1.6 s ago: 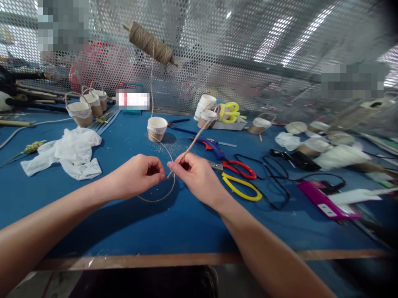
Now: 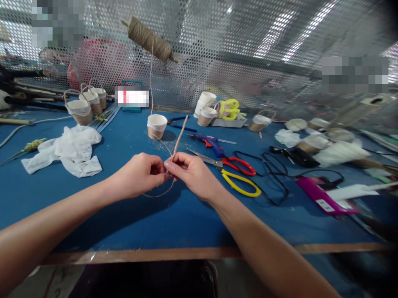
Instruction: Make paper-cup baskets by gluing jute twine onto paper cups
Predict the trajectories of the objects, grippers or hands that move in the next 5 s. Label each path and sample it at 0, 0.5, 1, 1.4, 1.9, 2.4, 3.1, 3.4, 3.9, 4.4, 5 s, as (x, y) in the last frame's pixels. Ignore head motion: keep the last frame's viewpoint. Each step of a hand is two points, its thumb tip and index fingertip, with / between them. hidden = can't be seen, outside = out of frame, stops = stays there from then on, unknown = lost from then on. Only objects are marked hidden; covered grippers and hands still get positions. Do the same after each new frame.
twine-wrapped wire handle: (177, 146) (179, 149) (177, 149) (174, 151) (162, 151) (166, 161) (144, 181) (152, 170) (133, 175) (129, 187) (130, 187)
jute twine strand: (166, 192) (166, 193) (165, 190) (163, 193) (172, 152) (174, 204) (184, 185) (173, 158) (179, 192) (179, 202) (180, 200)
left hand: (168, 175)/(159, 179) (165, 174)/(164, 181) (163, 176)/(167, 186) (167, 178)/(171, 187) (175, 186)/(170, 191) (169, 160)/(167, 164) (166, 153)/(162, 156) (165, 153)/(162, 157) (162, 148)/(157, 152) (156, 158)/(150, 164) (156, 158)/(149, 163)
right hand: (163, 164)/(167, 169) (167, 162)/(171, 170) (167, 166)/(170, 171) (165, 169)/(171, 175) (166, 161)/(171, 178) (174, 157)/(170, 165) (177, 160)/(175, 168) (176, 163)/(175, 171) (193, 157)/(187, 157) (240, 168)/(240, 169) (235, 177)/(222, 157)

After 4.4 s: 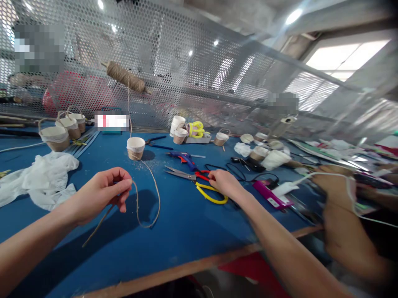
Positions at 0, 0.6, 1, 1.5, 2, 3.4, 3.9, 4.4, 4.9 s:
twine-wrapped wire handle: (108, 212) (109, 211) (107, 210) (112, 174) (123, 177) (141, 192) (125, 205) (124, 217) (147, 187)
jute twine strand: (156, 219) (157, 217) (158, 214) (154, 189) (138, 185) (138, 183) (153, 171) stops
red and yellow handled scissors: (199, 180) (199, 181) (195, 181) (184, 193) (165, 197) (162, 194) (184, 184) (191, 189) (191, 189)
left hand: (134, 180)/(130, 185) (134, 179)/(128, 185) (131, 176)/(126, 181) (128, 142)/(123, 146) (134, 143)/(129, 149) (141, 156)/(140, 162) (142, 165)/(136, 171) (155, 184)/(149, 190) (153, 185)/(148, 189)
right hand: (210, 179)/(210, 180) (207, 188)/(195, 171) (196, 187)/(190, 175) (201, 184)/(169, 191) (174, 194)/(147, 191) (155, 190)/(146, 188) (179, 192)/(179, 177) (155, 192)/(155, 185) (155, 187)/(154, 193)

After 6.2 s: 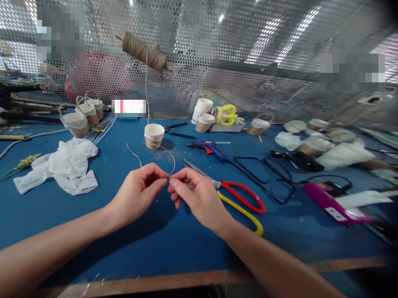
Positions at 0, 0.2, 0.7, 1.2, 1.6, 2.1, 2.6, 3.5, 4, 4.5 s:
twine-wrapped wire handle: (167, 179) (168, 179) (166, 179) (161, 176) (151, 181) (141, 185) (153, 161) stops
blue hot glue gun: (211, 148) (211, 148) (211, 148) (211, 148) (211, 148) (228, 133) (213, 179) (212, 183) stops
left hand: (166, 180)/(167, 183) (166, 180)/(168, 184) (163, 181)/(171, 183) (165, 177)/(162, 176) (164, 178)/(161, 176) (159, 171)/(157, 170) (154, 166)/(153, 164) stops
right hand: (170, 180)/(171, 184) (170, 178)/(173, 185) (170, 178)/(173, 184) (178, 170)/(175, 175) (216, 145)/(218, 144) (216, 147)/(217, 145) (197, 188)/(197, 192) (204, 198)/(195, 189) (207, 194)/(189, 190) (206, 193)/(191, 189)

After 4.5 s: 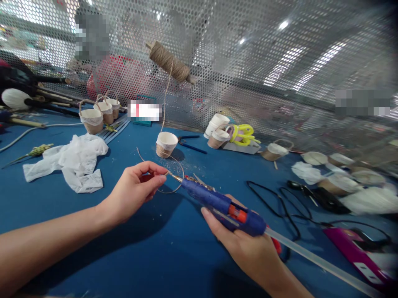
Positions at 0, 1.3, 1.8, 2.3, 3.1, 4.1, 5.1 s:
twine-wrapped wire handle: (167, 172) (146, 201) (146, 199) (146, 198) (147, 199) (147, 200) (143, 201)
blue hot glue gun: (224, 208) (228, 191) (229, 192) (228, 191) (230, 191) (248, 162) (223, 167)
right hand: (218, 218)/(201, 210) (213, 200)/(208, 203) (213, 202)/(208, 205) (212, 202)/(207, 205) (213, 201)/(208, 204) (229, 165)/(230, 168) (212, 180)/(219, 182)

